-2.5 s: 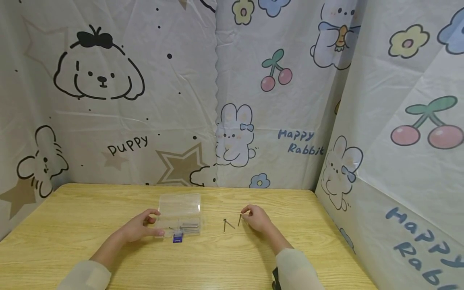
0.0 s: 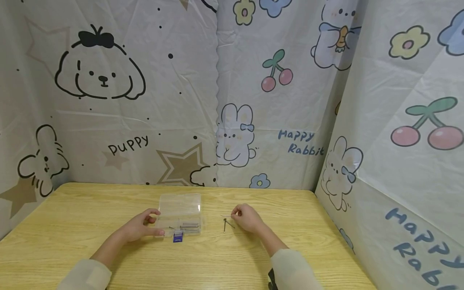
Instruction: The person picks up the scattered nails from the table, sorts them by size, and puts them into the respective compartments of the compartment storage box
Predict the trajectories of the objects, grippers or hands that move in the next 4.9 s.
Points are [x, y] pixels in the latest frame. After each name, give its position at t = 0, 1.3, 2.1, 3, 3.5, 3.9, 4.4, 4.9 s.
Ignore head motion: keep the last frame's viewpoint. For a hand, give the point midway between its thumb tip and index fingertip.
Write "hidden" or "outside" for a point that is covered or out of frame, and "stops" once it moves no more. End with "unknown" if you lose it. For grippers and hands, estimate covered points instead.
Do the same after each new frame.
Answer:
dark metal nail: [234, 220] hidden [190, 219] stops
right hand: [232, 214] [207, 214] [197, 215] [196, 216] [201, 213] [210, 213] [224, 216] [232, 222]

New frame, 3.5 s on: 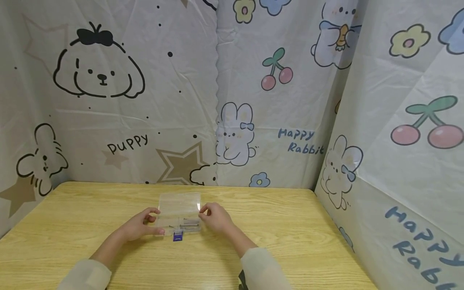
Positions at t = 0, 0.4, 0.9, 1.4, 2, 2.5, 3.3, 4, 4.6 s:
dark metal nail: hidden hidden hidden [230, 223] [230, 223] [229, 223] [228, 222] [222, 218] [215, 214]
right hand: [200, 212] [210, 212] [224, 215] [232, 221] [232, 222] [227, 224] [226, 227] [229, 222] [221, 217]

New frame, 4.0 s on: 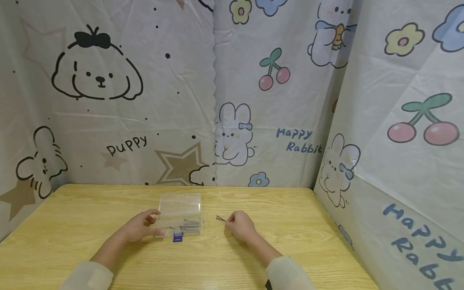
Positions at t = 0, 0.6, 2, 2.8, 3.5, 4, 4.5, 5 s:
dark metal nail: [222, 218] [214, 214] [190, 215] [190, 218] stops
right hand: [228, 222] [221, 217] [198, 217] [196, 214] [212, 214] [222, 215] [231, 219] [229, 220]

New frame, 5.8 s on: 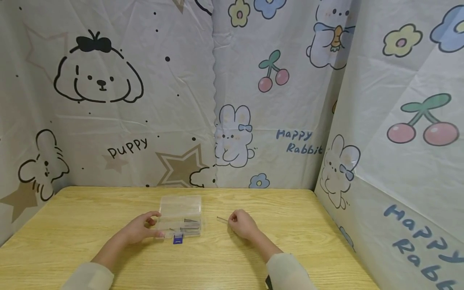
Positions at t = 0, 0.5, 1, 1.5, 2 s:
dark metal nail: [223, 219] [219, 216] [212, 215] [203, 216] [197, 216]
right hand: [230, 220] [225, 217] [219, 215] [211, 215] [204, 215]

